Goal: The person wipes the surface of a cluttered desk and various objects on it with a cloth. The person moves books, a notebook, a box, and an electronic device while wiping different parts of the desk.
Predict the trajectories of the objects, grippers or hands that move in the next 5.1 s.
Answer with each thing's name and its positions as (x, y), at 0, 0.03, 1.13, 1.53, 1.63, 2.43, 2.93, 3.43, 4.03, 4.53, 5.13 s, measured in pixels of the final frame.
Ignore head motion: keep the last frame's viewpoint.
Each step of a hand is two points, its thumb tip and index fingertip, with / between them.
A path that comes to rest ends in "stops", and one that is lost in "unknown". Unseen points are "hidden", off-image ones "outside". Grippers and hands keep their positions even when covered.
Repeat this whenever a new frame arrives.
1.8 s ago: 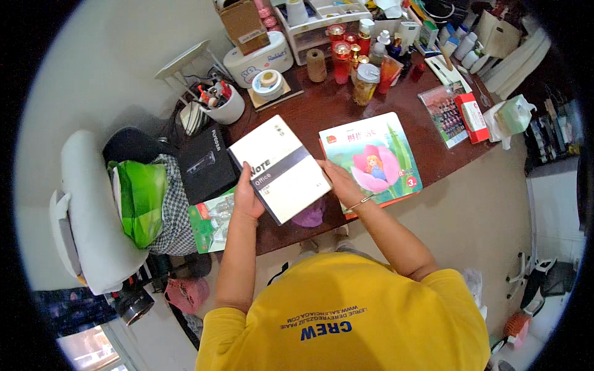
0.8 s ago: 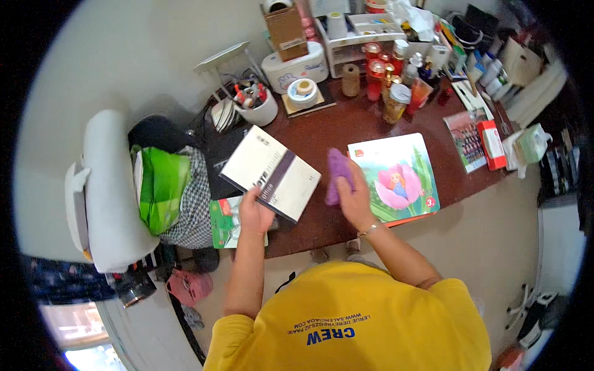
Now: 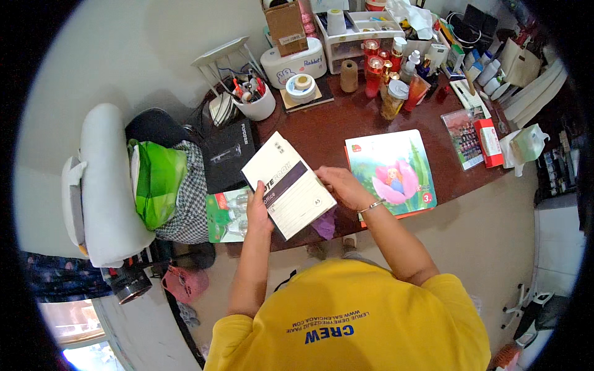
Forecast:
white notebook with dark stripe: (289, 185) (289, 186) (292, 198) (330, 188) (348, 183) (385, 174) stops
black Flyco box: (228, 155) (228, 155) (228, 155) (228, 155) (228, 155) (228, 155) (228, 155) (228, 157) (195, 166) (223, 152) (228, 156)
green blister pack of refill bottles: (228, 215) (228, 215) (228, 215) (228, 215) (228, 215) (228, 215) (228, 215) (228, 215) (228, 215) (228, 215) (244, 217)
left hand: (259, 182)/(270, 178) (259, 182)/(270, 178) (273, 200)/(291, 188) (313, 185)/(315, 180) (331, 184)/(324, 173) (321, 190)/(313, 175) (211, 187)/(204, 184) (213, 171)/(217, 180) (170, 188)/(178, 184) (204, 172)/(207, 171) (214, 219)/(218, 216)
right hand: (321, 171)/(312, 179) (320, 173)/(311, 180) (323, 189)/(308, 192) (361, 179)/(350, 181) (376, 181)/(370, 176) (391, 183)/(395, 171) (281, 174)/(283, 167) (260, 165)/(268, 167) (279, 148)/(275, 152) (253, 157)/(258, 162) (273, 213)/(290, 220)

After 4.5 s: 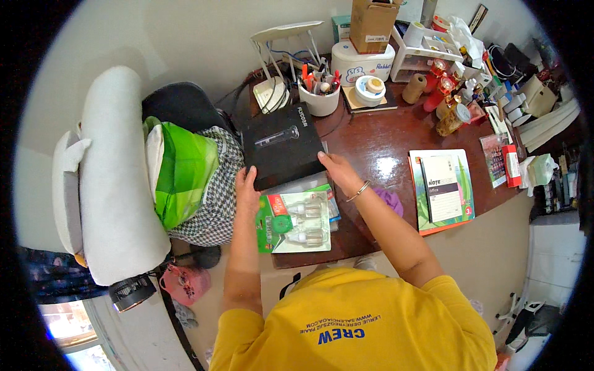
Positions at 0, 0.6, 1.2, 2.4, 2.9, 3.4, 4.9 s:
white notebook with dark stripe: (441, 187) (441, 187) (441, 187) (441, 187) (441, 187) (441, 187) (267, 153)
stack of colorful picture books: (443, 190) (443, 190) (443, 190) (443, 190) (443, 190) (443, 190) (286, 154)
green blister pack of refill bottles: (293, 222) (294, 221) (296, 223) (310, 212) (294, 213) (302, 219) (302, 219)
left hand: (251, 167)/(251, 165) (252, 221)/(254, 218) (262, 236)/(265, 234) (276, 225)/(277, 220) (258, 222)/(256, 216) (404, 207)/(399, 201) (245, 171)/(237, 159)
right hand: (321, 156)/(318, 162) (335, 220)/(348, 227) (344, 220)/(344, 226) (348, 194)/(341, 201) (326, 211)/(323, 205) (471, 194)/(470, 194) (323, 150)/(320, 148)

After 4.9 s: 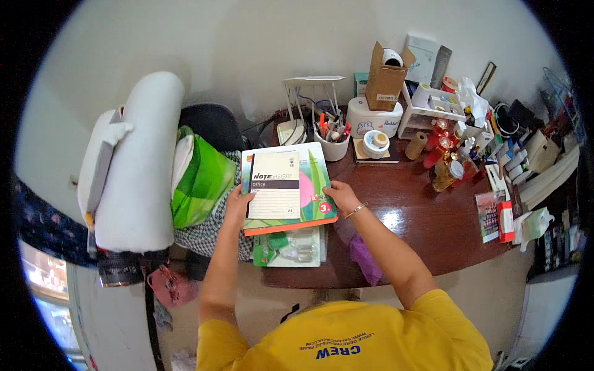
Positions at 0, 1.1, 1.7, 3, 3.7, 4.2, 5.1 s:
purple cloth: (366, 259) (366, 259) (366, 259) (367, 241) (358, 179) (340, 157) (320, 147)
white round pen holder: (332, 139) (332, 139) (330, 141) (430, 199) stops
thin black cable: hidden hidden hidden (347, 161) (338, 161) (334, 157) (327, 157)
left hand: (253, 196)/(249, 185) (264, 165)/(251, 154) (311, 148)/(310, 134) (335, 181)/(336, 178) (331, 169)/(331, 164) (332, 165)/(329, 163) (326, 165)/(324, 162)
right hand: (323, 190)/(320, 189) (362, 193)/(361, 194) (329, 157)/(342, 136) (353, 260)/(353, 243) (351, 202)/(350, 188) (327, 173)/(330, 163) (317, 165)/(312, 157)

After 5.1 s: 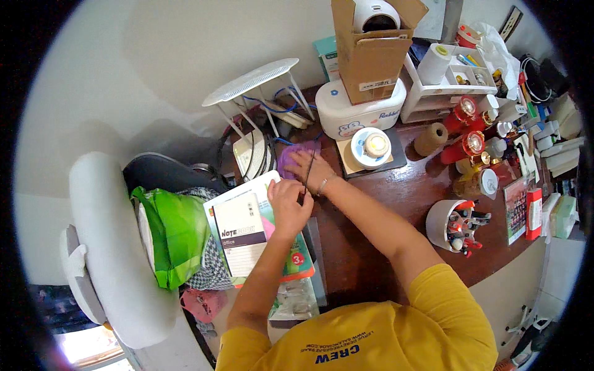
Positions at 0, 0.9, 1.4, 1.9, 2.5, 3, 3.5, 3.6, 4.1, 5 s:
white notebook with dark stripe: (241, 236) (241, 236) (241, 236) (241, 236) (241, 236) (241, 236) (241, 236) (241, 236) (241, 236) (252, 230)
purple cloth: (297, 159) (338, 212) (341, 212) (344, 301) (270, 311) (343, 287) (360, 297) (411, 285) (380, 234) (385, 240)
thin black cable: (308, 173) (327, 195) stops
left hand: (308, 193)/(303, 191) (276, 205)/(261, 191) (276, 224)/(260, 207) (257, 224)/(240, 209) (238, 307)/(235, 295) (241, 304)/(241, 294) (238, 285)/(243, 274) (235, 284)/(242, 272) (227, 280)/(242, 272) (230, 227)/(236, 221)
right hand: (300, 179)/(290, 168) (342, 233)/(329, 222) (343, 233)/(329, 223) (355, 316)/(343, 314) (281, 319)/(269, 313) (346, 295)/(339, 288) (369, 306)/(365, 300) (404, 296)/(404, 288) (374, 250)/(372, 237) (309, 218)/(301, 227)

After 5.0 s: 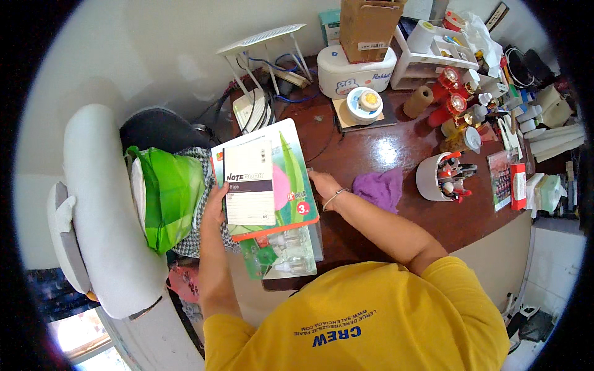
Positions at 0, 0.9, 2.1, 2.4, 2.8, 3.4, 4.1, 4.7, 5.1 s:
purple cloth: (379, 189) (379, 189) (379, 189) (379, 189) (379, 189) (379, 189) (379, 189) (357, 161) (352, 156)
left hand: (226, 182)/(231, 178) (229, 188)/(233, 182) (245, 235)/(254, 230) (239, 239)/(247, 234) (247, 234)/(248, 235) (240, 231)/(244, 231) (229, 192)/(231, 190) (247, 76)/(240, 74) (248, 44)/(260, 50)
right hand: (306, 170)/(297, 180) (290, 174)/(291, 183) (309, 185)/(305, 188) (328, 209)/(323, 210) (318, 227)/(318, 227) (328, 207)/(326, 205) (346, 201)/(345, 181) (364, 172)/(359, 157) (356, 147)/(350, 135)

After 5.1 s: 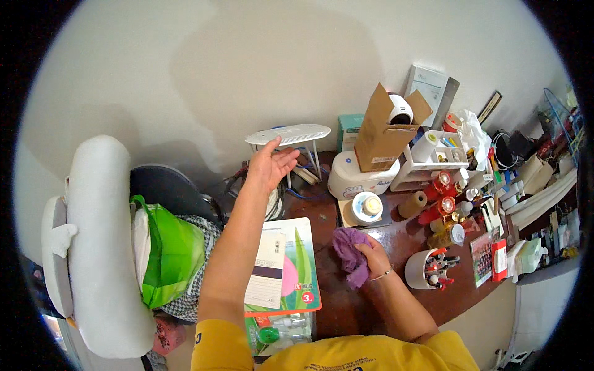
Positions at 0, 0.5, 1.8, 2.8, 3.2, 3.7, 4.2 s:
purple cloth: (351, 253) (358, 251) (253, 165) (324, 147) (284, 165) (331, 182) (325, 210)
white router with antennas: (288, 135) (289, 140) (309, 164) (293, 166) (299, 158) (288, 133) (288, 133)
left hand: (275, 137)/(282, 142) (275, 146)/(283, 146) (292, 193)/(291, 181) (291, 188)/(292, 175) (246, 169)/(283, 160) (233, 152)/(256, 149) (249, 184)/(244, 178)
right hand: (356, 246)/(350, 234) (380, 229)/(357, 225) (267, 172)/(257, 167) (331, 158)/(327, 154) (300, 179)/(291, 169) (342, 172)/(339, 166) (334, 196)/(330, 189)

